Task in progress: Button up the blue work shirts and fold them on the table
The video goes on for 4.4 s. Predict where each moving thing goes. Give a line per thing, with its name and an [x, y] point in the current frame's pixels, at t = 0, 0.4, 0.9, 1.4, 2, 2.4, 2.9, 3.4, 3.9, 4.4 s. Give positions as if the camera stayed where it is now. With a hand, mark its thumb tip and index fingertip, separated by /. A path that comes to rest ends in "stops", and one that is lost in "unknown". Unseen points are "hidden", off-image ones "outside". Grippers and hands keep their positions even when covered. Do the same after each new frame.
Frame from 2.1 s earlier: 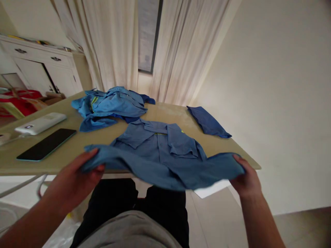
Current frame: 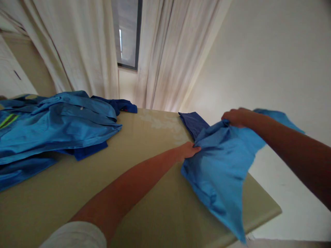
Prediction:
light blue work shirt: [225, 160] [210, 136] stops
light blue work shirt with yellow stripes: [54, 125] [54, 125] [54, 125] [55, 129] [110, 178] [132, 184] [154, 182] [164, 189] [149, 168] [147, 175]
left hand: [202, 149]/[200, 153] [185, 149]/[188, 147] [164, 149]/[168, 143] [63, 118]/[65, 121] [130, 213]/[139, 199] [61, 172]/[56, 165] [113, 85]/[111, 67] [95, 186]/[97, 181] [52, 124]/[51, 118] [125, 247]/[141, 212]
right hand: [227, 104]/[227, 113] [193, 138]/[198, 135] [189, 155]/[189, 149] [189, 155]/[189, 151] [189, 155]/[189, 152] [160, 178]/[159, 162] [208, 175]/[205, 166] [184, 179]/[186, 169] [216, 159]/[211, 158] [178, 198]/[174, 193]

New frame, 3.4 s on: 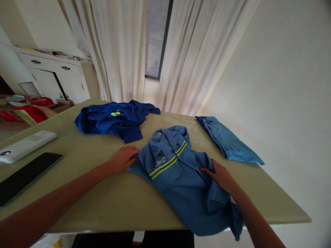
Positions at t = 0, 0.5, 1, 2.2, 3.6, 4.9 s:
light blue work shirt with yellow stripes: [184, 176] [173, 156] [171, 161] [166, 180] [168, 166] [165, 170]
left hand: [138, 159]/[138, 158] [122, 115]/[119, 113] [160, 198]/[170, 179] [148, 135]/[147, 132] [146, 123]/[145, 119] [129, 115]/[129, 113]
right hand: [202, 168]/[204, 162] [232, 154]/[227, 155] [196, 181]/[193, 177] [177, 146]/[177, 143] [195, 144]/[195, 144] [189, 145]/[191, 141]

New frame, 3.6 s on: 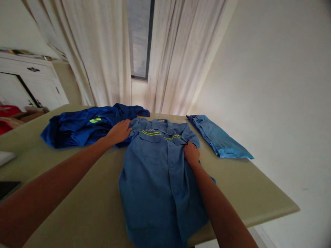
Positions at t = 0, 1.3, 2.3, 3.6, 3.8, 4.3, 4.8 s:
light blue work shirt with yellow stripes: [161, 172] [158, 178] [163, 162] [157, 179] [158, 176] [153, 159] [154, 158]
left hand: [133, 128]/[132, 123] [111, 121]/[112, 118] [140, 144]/[137, 138] [92, 205]/[94, 170] [129, 199]/[134, 181] [146, 181]/[146, 177] [141, 197]/[134, 203]
right hand: [187, 145]/[187, 145] [182, 147]/[184, 142] [214, 185]/[213, 187] [212, 202]/[205, 188] [177, 176]/[176, 162] [170, 146]/[170, 140] [163, 158]/[167, 157]

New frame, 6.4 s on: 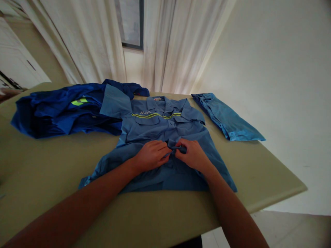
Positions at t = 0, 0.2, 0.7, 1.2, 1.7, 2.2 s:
left hand: [169, 155]/[170, 153] [168, 155]/[169, 153] [167, 154]/[168, 151] [166, 152]/[169, 148] [163, 150]/[169, 149] [163, 151]/[168, 152]

